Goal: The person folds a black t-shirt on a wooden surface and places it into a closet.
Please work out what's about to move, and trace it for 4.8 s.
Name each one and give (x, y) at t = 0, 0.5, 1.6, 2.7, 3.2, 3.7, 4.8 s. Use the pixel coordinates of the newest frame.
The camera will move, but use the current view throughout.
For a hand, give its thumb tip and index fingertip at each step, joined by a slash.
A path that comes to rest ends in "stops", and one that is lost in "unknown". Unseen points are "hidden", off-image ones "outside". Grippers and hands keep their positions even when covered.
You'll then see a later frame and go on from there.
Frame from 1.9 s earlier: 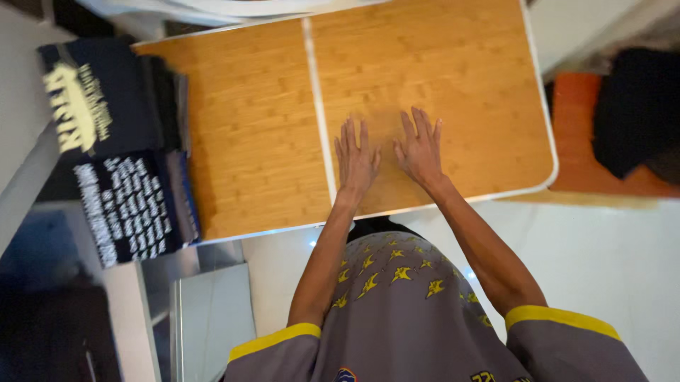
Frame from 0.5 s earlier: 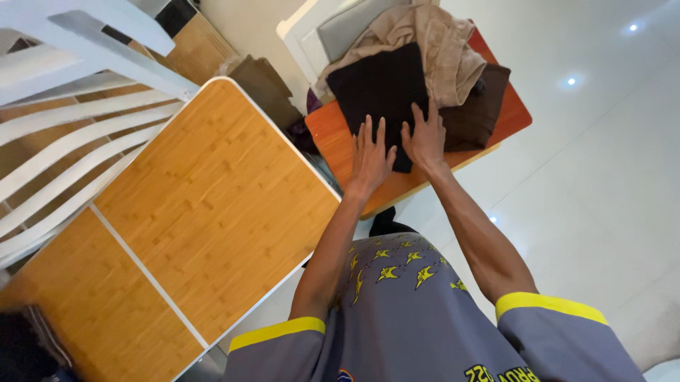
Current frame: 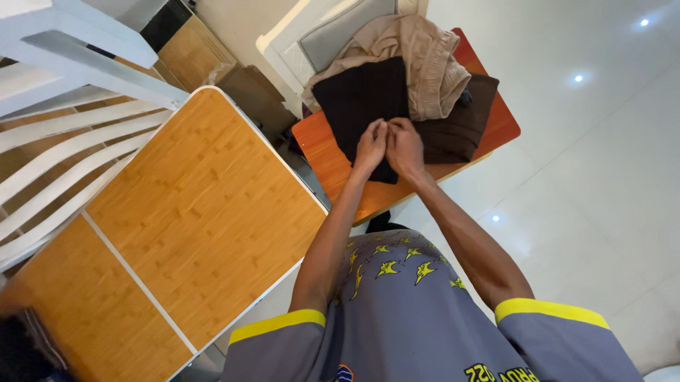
black t-shirt with white and red print: (361, 106) (382, 112) (326, 93) (147, 192) (199, 199) (225, 168) (253, 122)
left hand: (384, 123)/(381, 119) (360, 111)/(359, 111) (240, 99)/(232, 77) (1, 212)/outside (152, 176)/(131, 174) (236, 200)/(221, 191) (186, 179)/(182, 174)
right hand: (390, 130)/(387, 124) (387, 141)/(384, 135) (428, 54)/(430, 45) (296, 53)/(308, 66) (279, 83)/(279, 80) (290, 143)/(298, 134) (332, 5)/outside

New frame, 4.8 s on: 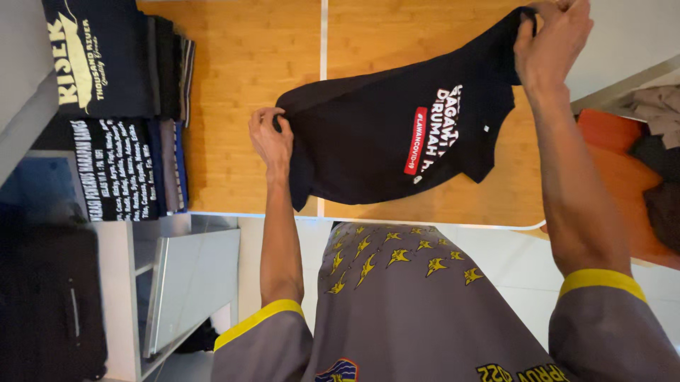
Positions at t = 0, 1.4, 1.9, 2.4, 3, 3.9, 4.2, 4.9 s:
black t-shirt with white and red print: (395, 129) (424, 110) (419, 102) (400, 106) (378, 112) (374, 130) (367, 137) (354, 145)
left hand: (277, 118)/(277, 111) (288, 37)/(283, 17) (347, 144)/(308, 125) (303, 165)/(292, 162) (248, 161)/(224, 165) (299, 216)/(284, 222) (384, 232)/(386, 229) (393, 220)/(385, 226)

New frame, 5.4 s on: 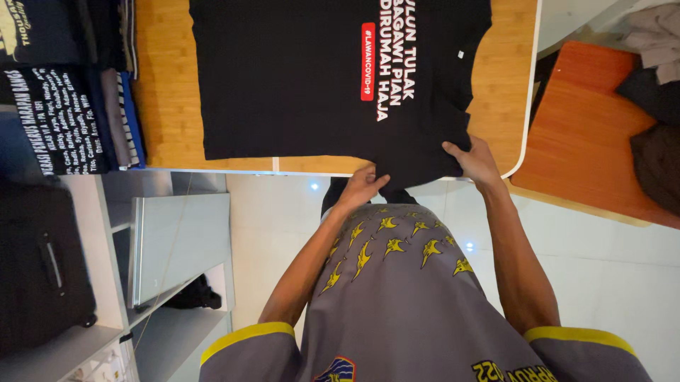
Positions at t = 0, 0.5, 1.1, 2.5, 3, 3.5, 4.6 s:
black t-shirt with white and red print: (338, 66) (350, 58) (354, 46) (337, 8) (332, 8) (331, 3) outside
left hand: (389, 175)/(375, 176) (405, 191)/(404, 188) (313, 118)/(293, 106) (311, 19)/outside outside outside outside
right hand: (445, 145)/(448, 136) (455, 152)/(457, 141) (465, 112)/(487, 87) outside outside outside outside

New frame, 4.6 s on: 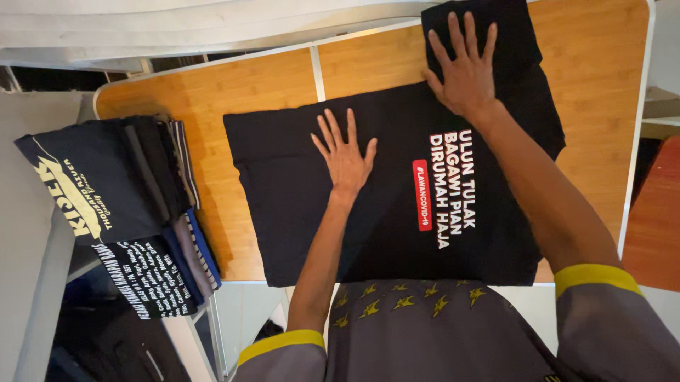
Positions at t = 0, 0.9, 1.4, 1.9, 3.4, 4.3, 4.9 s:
black t-shirt with white and red print: (393, 186) (393, 186) (393, 186) (393, 186) (408, 188) (395, 200) (384, 157)
left hand: (375, 140)/(348, 111) (325, 135)/(300, 110) (307, 199)/(279, 184) (325, 227)/(294, 214) (302, 268)/(280, 272) (261, 253)/(259, 253) (244, 200)/(243, 199)
right hand: (428, 69)/(443, 28) (436, 69)/(465, 21) (487, 154)/(514, 123) (499, 213)/(530, 192) (521, 268)/(522, 252) (581, 256)/(611, 226) (546, 140)/(542, 138)

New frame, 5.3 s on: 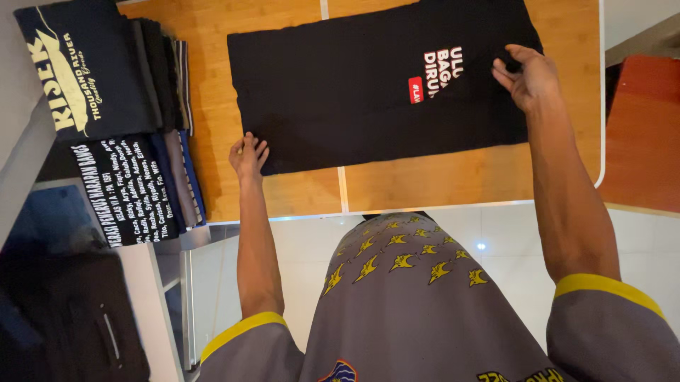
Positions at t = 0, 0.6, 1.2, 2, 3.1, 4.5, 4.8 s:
black t-shirt with white and red print: (385, 90) (376, 102) (363, 127) (369, 123) (389, 97) (374, 89) (374, 89)
left hand: (250, 136)/(248, 138) (351, 118)/(344, 106) (425, 105)/(421, 86) (429, 91)/(420, 96) (424, 115)/(412, 102) (412, 139)/(409, 104) (375, 128)/(364, 96)
right hand: (520, 51)/(509, 47) (510, 58)/(521, 44) (480, 73)/(487, 68) (476, 75)/(477, 73) (519, 123)/(539, 124) (445, 140)/(465, 113) (447, 135)/(473, 111)

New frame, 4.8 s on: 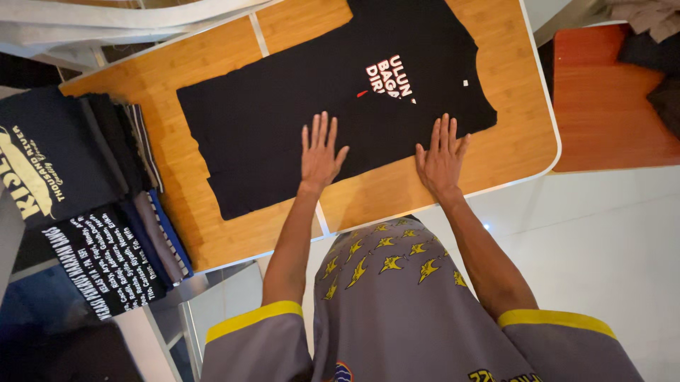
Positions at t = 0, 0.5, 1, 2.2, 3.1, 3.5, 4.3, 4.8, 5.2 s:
black t-shirt with white and red print: (335, 108) (335, 108) (335, 108) (350, 106) (350, 119) (343, 123) (356, 121) (358, 131) (348, 141)
left hand: (348, 147)/(333, 118) (310, 135)/(290, 111) (318, 97)/(299, 70) (298, 86)/(296, 64) (214, 124)/(214, 117) (221, 146)/(223, 134) (252, 160)/(248, 136) (375, 147)/(370, 149) (395, 142)/(386, 152)
right hand: (418, 146)/(439, 121) (420, 118)/(441, 91) (394, 65)/(407, 29) outside (445, 28)/(453, 18) (448, 64)/(445, 53) (437, 141)/(440, 127) (454, 106)/(459, 106) (442, 64)/(451, 63)

